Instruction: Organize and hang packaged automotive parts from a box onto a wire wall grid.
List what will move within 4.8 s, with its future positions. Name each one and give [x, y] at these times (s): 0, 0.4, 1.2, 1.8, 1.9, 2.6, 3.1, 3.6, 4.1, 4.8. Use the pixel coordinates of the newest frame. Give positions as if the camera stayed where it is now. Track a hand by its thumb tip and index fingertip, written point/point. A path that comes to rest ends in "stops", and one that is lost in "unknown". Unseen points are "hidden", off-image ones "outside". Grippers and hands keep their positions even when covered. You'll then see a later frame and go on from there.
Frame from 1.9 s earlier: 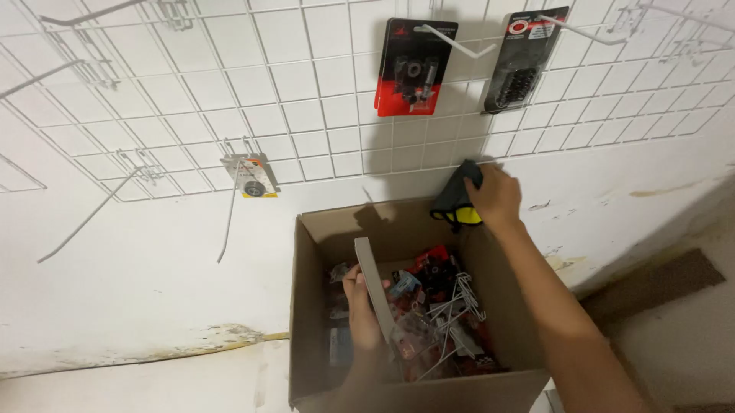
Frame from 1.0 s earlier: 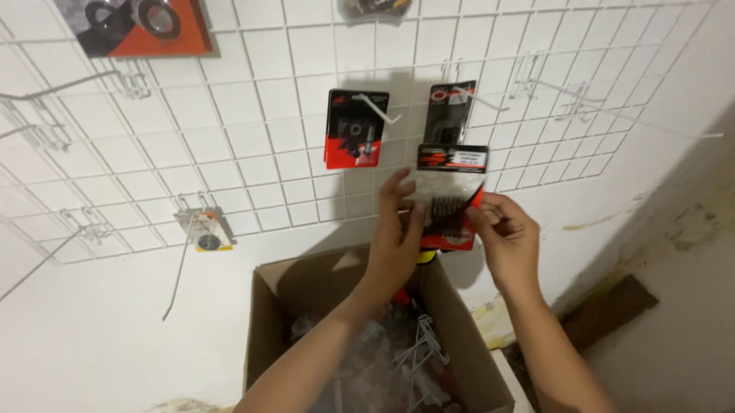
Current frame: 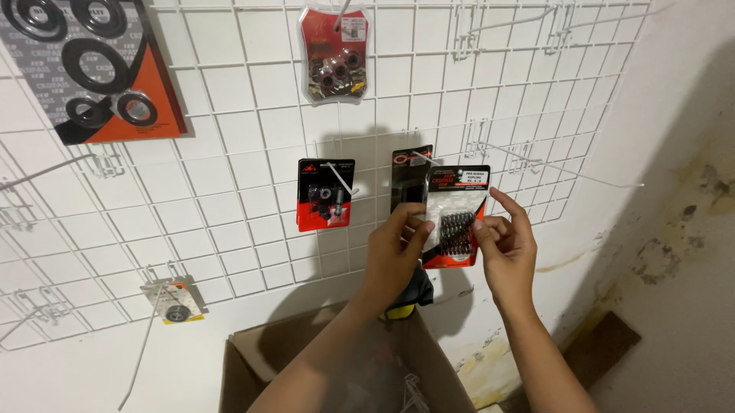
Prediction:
black and orange pack of springs: [455, 217] [449, 215] [425, 193] [419, 184] [418, 184] [395, 254] [395, 254] [395, 254] [395, 254] hidden
yellow and grey cloth: [411, 295] [411, 295] [411, 295] [411, 295] [411, 295] [391, 278] [329, 359] outside outside outside
left hand: [429, 224]/[426, 211] [423, 221]/[417, 210] [404, 198]/[399, 192] [400, 189]/[396, 182] [400, 192]/[395, 185] [362, 354]/[361, 335] outside outside outside outside
right hand: [479, 223]/[496, 190] [473, 221]/[490, 189] [444, 203]/[455, 174] [438, 199]/[446, 167] [436, 200]/[445, 169] [423, 288]/[402, 273] [366, 342]/[351, 321] [351, 382]/[349, 369] [355, 388]/[366, 381] [364, 379]/[372, 368]

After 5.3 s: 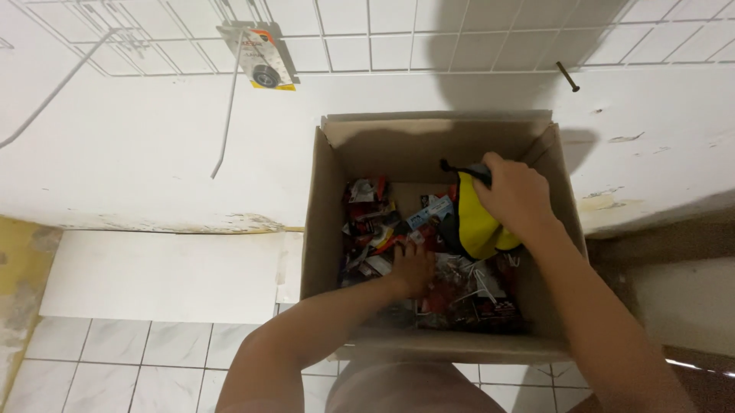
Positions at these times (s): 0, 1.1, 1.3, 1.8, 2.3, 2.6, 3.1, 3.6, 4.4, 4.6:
yellow and grey cloth: [479, 218] [480, 232] [480, 232] [470, 227] [469, 230] [466, 232] [469, 217] [464, 203] [466, 193] [456, 196]
red blister pack of rollers: [440, 275] [462, 186] [464, 185] [457, 190] [455, 192] [454, 196] [454, 180] [445, 167] [449, 157] [443, 159]
bunch of white wire hooks: [474, 275] [474, 275] [474, 275] [416, 216] [424, 225] [424, 225] hidden hidden hidden hidden
red and white bag with grey round part: hidden hidden hidden [408, 281] [414, 292] [410, 292] [434, 248] [417, 244] [433, 254] [432, 255]
left hand: [424, 287]/[425, 255] [442, 217]/[431, 197] [436, 320]/[435, 298] [407, 240]/[422, 234] [420, 266]/[417, 264] [418, 266]/[412, 256] [424, 227]/[417, 224] [420, 212]/[416, 196] [426, 233]/[429, 198] [412, 254]/[400, 205]
right hand: [478, 181]/[492, 168] [495, 205]/[494, 194] [495, 203]/[488, 186] [488, 214]/[478, 190] [490, 217]/[481, 193] [485, 222]/[478, 195] [492, 211]/[486, 189] [485, 192]/[478, 174] [485, 185]/[481, 167] [478, 187]/[472, 169]

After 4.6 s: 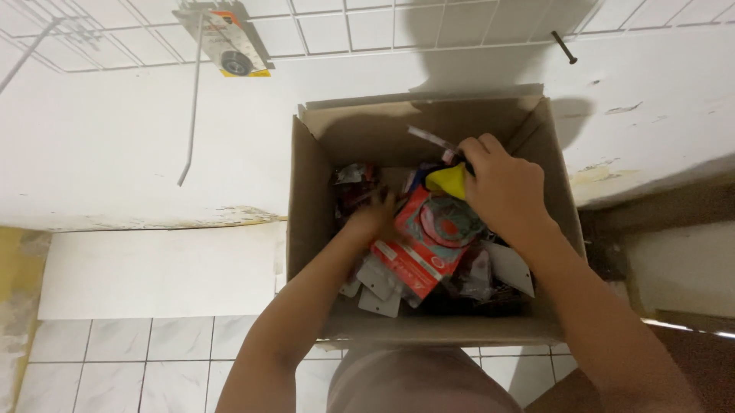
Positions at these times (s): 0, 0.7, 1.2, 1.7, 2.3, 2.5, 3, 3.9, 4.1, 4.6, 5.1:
yellow and grey cloth: [450, 181] [446, 202] [437, 213] [468, 213] [415, 211] [400, 222] [454, 190] [452, 171] [486, 205] [391, 183] [445, 173]
red blister pack of rollers: [435, 142] [435, 164] [433, 159] [407, 159] [402, 177] [407, 170] [419, 154] [420, 187] [426, 182] [412, 167] [416, 193]
red and white bag with grey round part: [427, 242] [450, 265] [422, 287] stops
left hand: [406, 242]/[393, 191] [430, 268]/[440, 249] [422, 134]/[443, 137] [371, 127]/[423, 131] [389, 119]/[398, 122] [384, 109]/[396, 110] [409, 131]/[397, 125] [428, 152]/[417, 128] [408, 139]/[432, 133] [376, 135]/[420, 149] [395, 128]/[410, 133]
right hand: [473, 171]/[467, 152] [461, 185]/[463, 182] [433, 204]/[430, 196] [516, 168]/[566, 63] [417, 168]/[416, 127] [388, 216]/[399, 157] [452, 172]/[470, 125] [435, 172]/[456, 164] [484, 138]/[492, 134] [409, 196]/[386, 186] [460, 161]/[433, 145]

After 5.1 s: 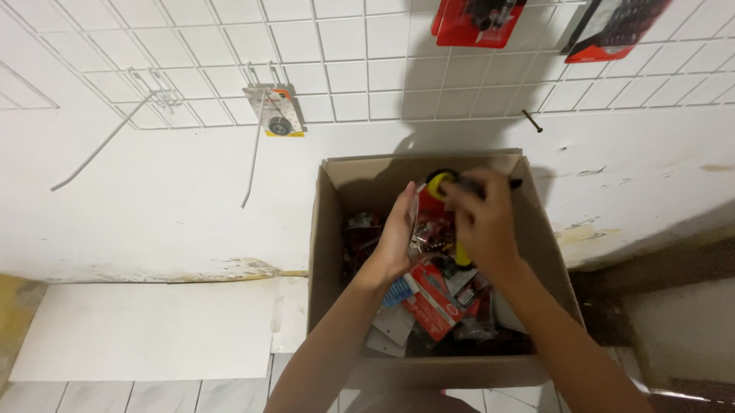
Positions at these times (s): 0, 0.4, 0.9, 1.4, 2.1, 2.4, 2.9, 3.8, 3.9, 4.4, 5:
yellow and grey cloth: [452, 206] [448, 220] [443, 226] [457, 217] [468, 221] [465, 244] [450, 236] [453, 229] [411, 231] [455, 234] [426, 266]
red blister pack of rollers: [430, 224] [428, 226] [424, 232] [428, 220] [428, 215] [414, 205] [411, 205] [410, 208] [419, 199] [427, 225] [416, 200]
left hand: [415, 171]/[421, 179] [416, 183]/[429, 183] [419, 176]/[431, 180] [412, 188]/[423, 189] [401, 178]/[421, 179] [386, 168]/[412, 171] [374, 173]/[424, 176] [375, 176]/[419, 179] [387, 179]/[424, 182] [406, 183]/[434, 186] [383, 180]/[415, 183]
right hand: [463, 197]/[443, 185] [452, 207]/[434, 189] [447, 219]/[430, 204] [467, 205]/[446, 185] [468, 195]/[468, 183] [479, 171]/[482, 165] [451, 209]/[445, 198] [453, 211]/[444, 190] [422, 230]/[403, 223] [456, 209]/[441, 195] [435, 267]/[436, 235]

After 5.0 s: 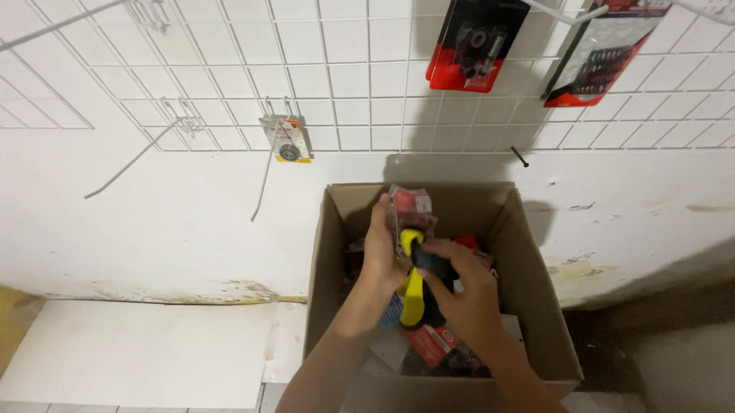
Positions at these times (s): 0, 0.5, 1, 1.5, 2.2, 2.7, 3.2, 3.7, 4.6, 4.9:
yellow and grey cloth: [419, 278] [430, 274] [468, 268] [446, 272] [473, 270] [459, 264] [468, 283] [440, 304] [441, 279] [452, 268]
red blister pack of rollers: [411, 218] [427, 226] [428, 259] [430, 265] [440, 264] [441, 268] [434, 255] [418, 243] [425, 244] [428, 250]
left hand: [382, 199]/[411, 203] [405, 214]/[418, 217] [410, 223]/[433, 232] [414, 234]/[430, 239] [416, 232]/[431, 236] [426, 228]/[440, 233] [400, 225]/[431, 233] [378, 235]/[411, 228] [394, 232]/[426, 240] [404, 226]/[440, 233]
right hand: [427, 279]/[428, 249] [434, 259]/[434, 240] [477, 249]/[458, 242] [456, 254]/[446, 231] [488, 246]/[467, 226] [462, 247]/[446, 232] [486, 265]/[464, 243] [448, 301]/[432, 278] [448, 266]/[435, 253] [463, 245]/[437, 235]

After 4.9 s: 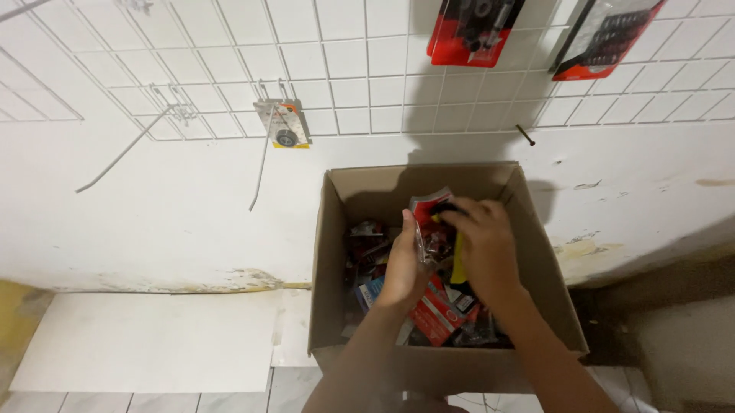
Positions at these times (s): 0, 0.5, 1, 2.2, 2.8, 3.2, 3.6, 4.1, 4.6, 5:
yellow and grey cloth: [456, 248] [438, 246] [447, 237] [438, 212] [470, 238] [448, 279] [449, 281] [455, 280] [426, 272] [418, 253]
red blister pack of rollers: [432, 229] [436, 232] [436, 237] [440, 237] [440, 231] [419, 214] [421, 216] [422, 220] [419, 205] [415, 208]
left hand: [407, 205]/[443, 213] [414, 210]/[440, 215] [424, 204]/[442, 210] [429, 210]/[449, 212] [410, 207]/[442, 212] [382, 210]/[421, 208] [384, 213]/[426, 201] [391, 216]/[426, 208] [394, 207]/[420, 201] [384, 203]/[408, 198]
right hand: [468, 224]/[441, 214] [455, 238]/[432, 219] [461, 217]/[440, 197] [458, 222]/[433, 204] [487, 221]/[458, 193] [457, 259]/[443, 236] [457, 271]/[444, 248] [476, 261]/[452, 228] [431, 247]/[418, 226] [419, 256]/[405, 237]

